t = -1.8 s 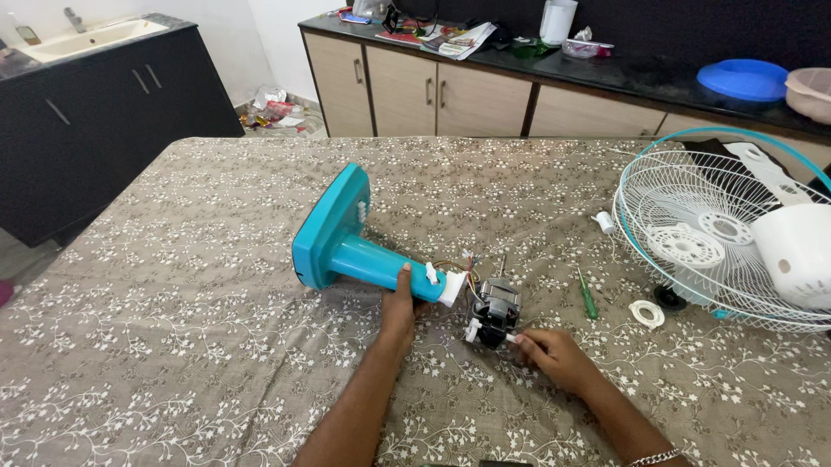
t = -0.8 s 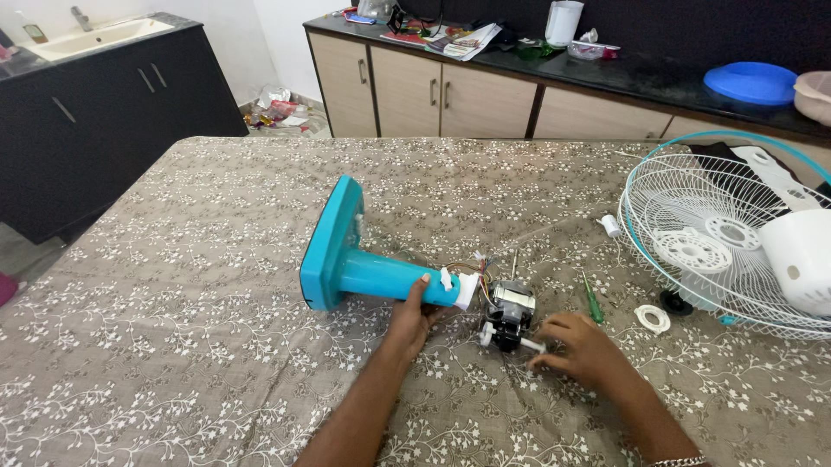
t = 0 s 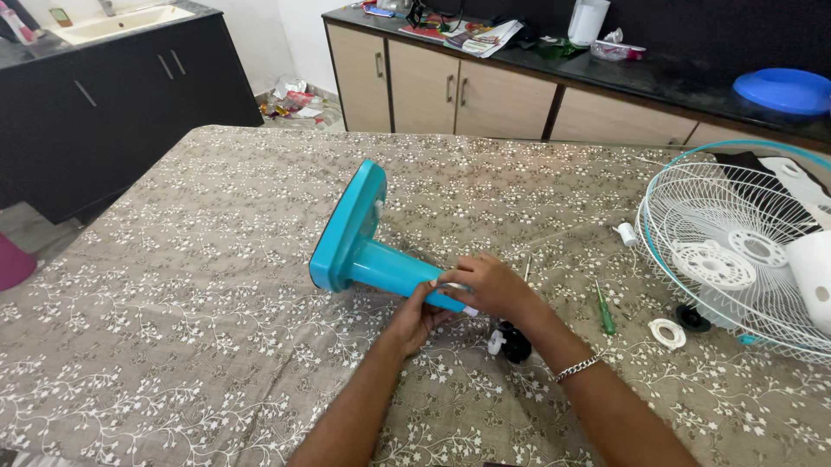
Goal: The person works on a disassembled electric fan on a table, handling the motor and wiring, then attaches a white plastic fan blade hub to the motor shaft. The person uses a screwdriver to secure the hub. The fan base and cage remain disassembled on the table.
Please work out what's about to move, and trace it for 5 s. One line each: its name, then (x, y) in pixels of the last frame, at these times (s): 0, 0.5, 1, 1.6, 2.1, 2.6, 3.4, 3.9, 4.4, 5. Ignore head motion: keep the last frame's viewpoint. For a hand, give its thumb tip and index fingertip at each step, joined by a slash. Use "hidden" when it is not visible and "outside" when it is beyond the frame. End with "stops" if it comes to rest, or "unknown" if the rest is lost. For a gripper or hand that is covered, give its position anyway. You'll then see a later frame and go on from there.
right hand: (445, 296)/(444, 283) (452, 307)/(448, 277) (449, 285)/(450, 269) (460, 297)/(449, 277) (458, 296)/(450, 276) (469, 291)/(454, 277) (447, 292)/(460, 276) (450, 307)/(464, 283) (465, 315)/(454, 286) (456, 305)/(461, 286)

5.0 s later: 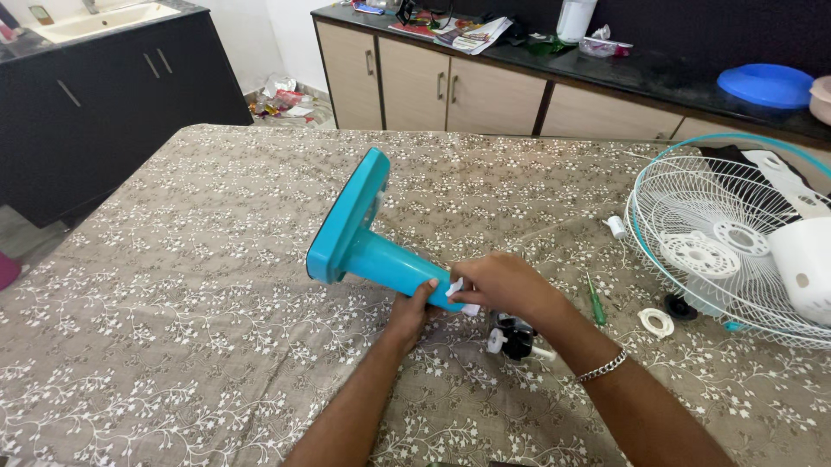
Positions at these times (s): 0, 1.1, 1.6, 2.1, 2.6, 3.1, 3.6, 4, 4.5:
green screwdriver: (596, 304) (596, 304) (596, 304) (592, 275) (618, 274) (520, 248) (480, 264) (480, 264) (476, 271)
right hand: (452, 300)/(457, 281) (447, 303)/(453, 281) (441, 285)/(468, 289) (569, 271)/(591, 281) (613, 281)/(619, 282) (526, 245)/(526, 234) (476, 274)/(484, 253) (478, 271)/(482, 254) (467, 281)/(463, 256)

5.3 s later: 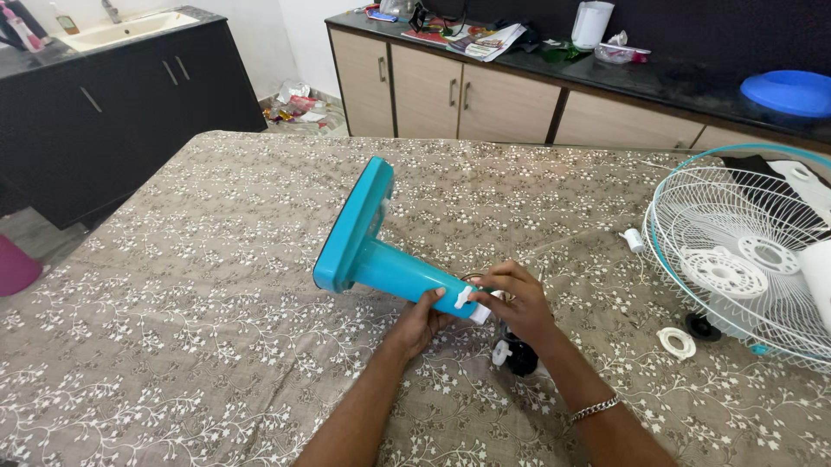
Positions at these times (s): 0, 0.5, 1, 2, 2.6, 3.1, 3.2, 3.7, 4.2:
right hand: (473, 297)/(472, 276) (482, 292)/(476, 264) (486, 290)/(479, 263) (481, 291)/(474, 261) (469, 294)/(470, 267) (475, 293)/(472, 267) (476, 293)/(476, 265) (478, 287)/(472, 256) (477, 286)/(475, 264)

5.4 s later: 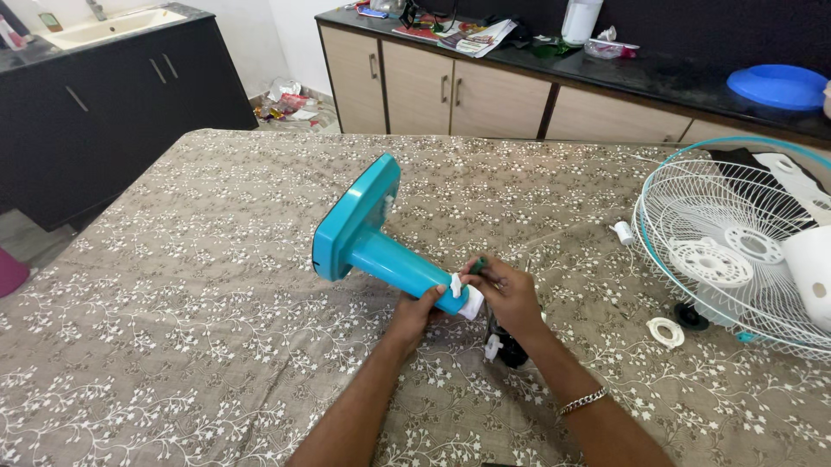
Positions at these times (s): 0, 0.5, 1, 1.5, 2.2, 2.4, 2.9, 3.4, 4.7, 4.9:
metal fan motor: (508, 346) (507, 347) (514, 340) (511, 340) (517, 338) (514, 340) (513, 343) (516, 338) (519, 321) (518, 320)
green screwdriver: (475, 269) (474, 267) (476, 266) (476, 264) (476, 267) (475, 265) (469, 264) (469, 262) (563, 239) (586, 271)
right hand: (470, 279)/(467, 262) (466, 277)/(473, 244) (481, 275)/(475, 247) (476, 271)/(476, 255) (482, 279)/(474, 255) (478, 276)/(472, 260) (474, 275)/(476, 246) (480, 276)/(470, 254) (555, 246)/(566, 221) (577, 271)/(579, 257)

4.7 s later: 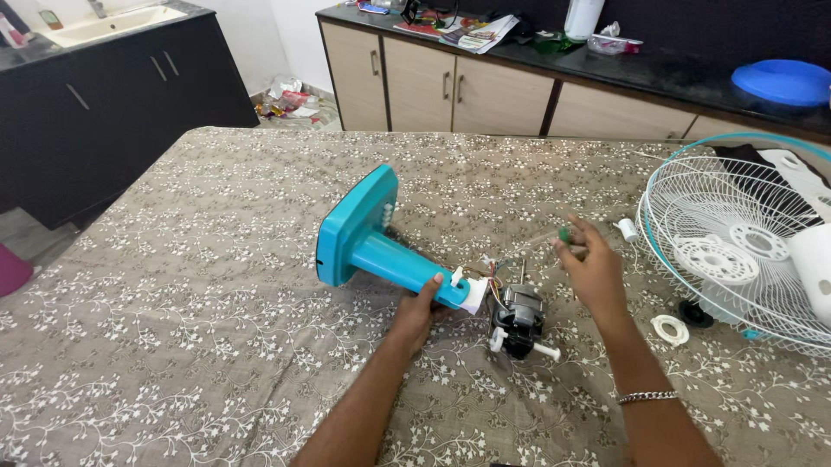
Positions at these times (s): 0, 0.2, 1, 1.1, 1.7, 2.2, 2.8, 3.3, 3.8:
teal fan stand: (371, 252) (367, 255) (369, 254) (370, 252) (359, 255) (346, 256) (349, 257) (353, 253) (354, 246)
metal fan motor: (519, 320) (518, 319) (519, 315) (520, 317) (516, 306) (504, 279) (498, 279) stops
green screwdriver: (565, 237) (587, 270) (587, 297) stops
left hand: (437, 279)/(436, 276) (438, 278)/(434, 275) (443, 285)/(430, 263) (442, 286)/(429, 260) (422, 278)/(420, 259) (406, 271)/(409, 258) (412, 265)/(406, 255) (460, 293)/(425, 260) (470, 303)/(464, 294)
right hand: (555, 245)/(566, 220) (577, 270)/(579, 256) (528, 265)/(522, 276) (527, 265)/(517, 271) (534, 252)/(521, 252) (523, 256)/(514, 254) (514, 269)/(505, 264) (511, 264)/(504, 257) (508, 265)/(502, 260)

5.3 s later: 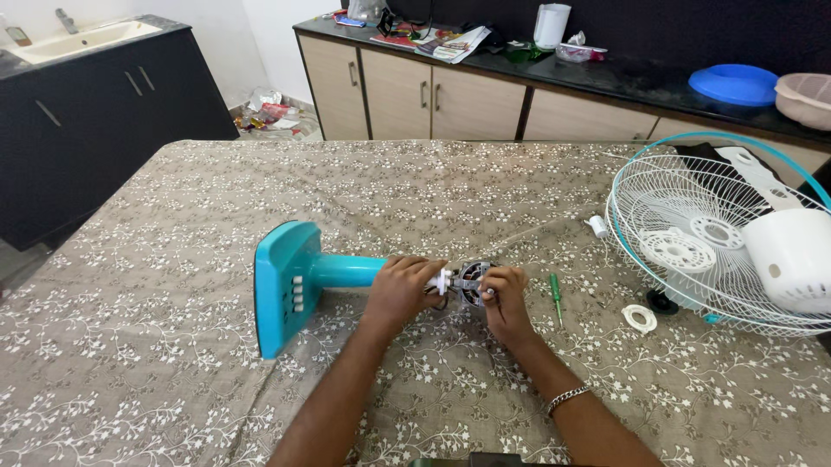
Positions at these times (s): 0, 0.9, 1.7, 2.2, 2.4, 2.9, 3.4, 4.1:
white perforated motor cover plate: (677, 250) (677, 250) (671, 244) (686, 223) (687, 187) (485, 292) (473, 285) (475, 283)
left hand: (440, 303)/(444, 259) (476, 311)/(480, 251) (483, 311)/(482, 247) (482, 310)/(481, 245) (481, 311)/(486, 258) (472, 294)/(476, 259) (462, 303)/(459, 280) (465, 338)/(472, 258)
right hand: (482, 289)/(482, 288) (482, 285)/(483, 277) (664, 267)/(670, 249) (693, 225)/(709, 225) (730, 182)/(720, 197) (512, 272)/(504, 269) (482, 297)/(483, 281) (484, 287)/(479, 274)

